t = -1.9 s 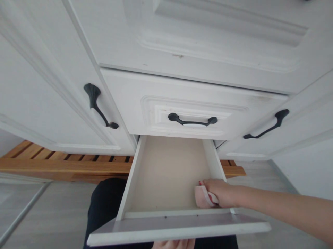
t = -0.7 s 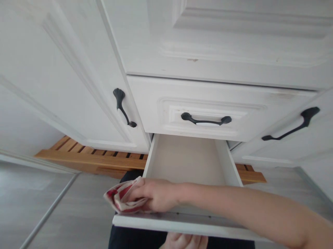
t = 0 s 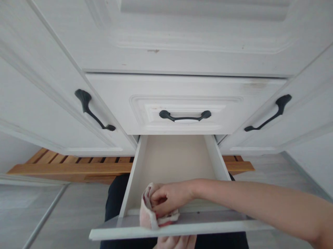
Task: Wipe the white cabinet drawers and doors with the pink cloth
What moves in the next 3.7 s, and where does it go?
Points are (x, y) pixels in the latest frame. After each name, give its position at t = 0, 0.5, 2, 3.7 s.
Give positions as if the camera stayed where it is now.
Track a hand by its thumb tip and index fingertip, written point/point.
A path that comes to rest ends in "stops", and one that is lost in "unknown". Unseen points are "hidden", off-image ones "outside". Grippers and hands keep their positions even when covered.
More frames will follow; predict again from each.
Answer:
pink patterned cloth: (153, 211) (216, 206) (184, 172) (128, 142)
white drawer with black handle: (177, 183) (176, 190) (180, 158) (186, 146)
left hand: (192, 230)/(194, 230) (189, 232)/(194, 231) (186, 186)/(188, 178) (169, 218)/(173, 209)
right hand: (149, 220)/(164, 210) (211, 206)/(228, 205) (184, 180)/(177, 176) (136, 151)/(116, 146)

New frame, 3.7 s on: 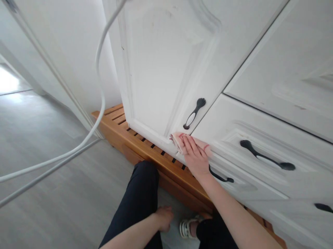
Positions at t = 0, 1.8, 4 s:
pink patterned cloth: (187, 143) (203, 162) (188, 170)
right hand: (187, 153)/(180, 141) (211, 173)/(202, 161) (192, 173)/(187, 167)

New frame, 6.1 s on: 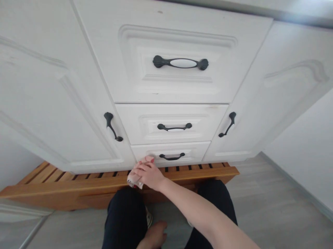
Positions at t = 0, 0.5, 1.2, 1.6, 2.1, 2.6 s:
pink patterned cloth: (137, 176) (195, 167) (187, 191) (174, 198) (181, 222) (174, 220)
left hand: (163, 237)/(167, 229) (165, 235)/(168, 228) (161, 230)/(165, 216) (179, 206)/(178, 196) (160, 202)/(176, 203) (167, 213)/(169, 209)
right hand: (139, 178)/(134, 175) (197, 167)/(189, 166) (191, 190)/(186, 185) (179, 220)/(175, 199) (189, 216)/(183, 194) (191, 212)/(182, 217)

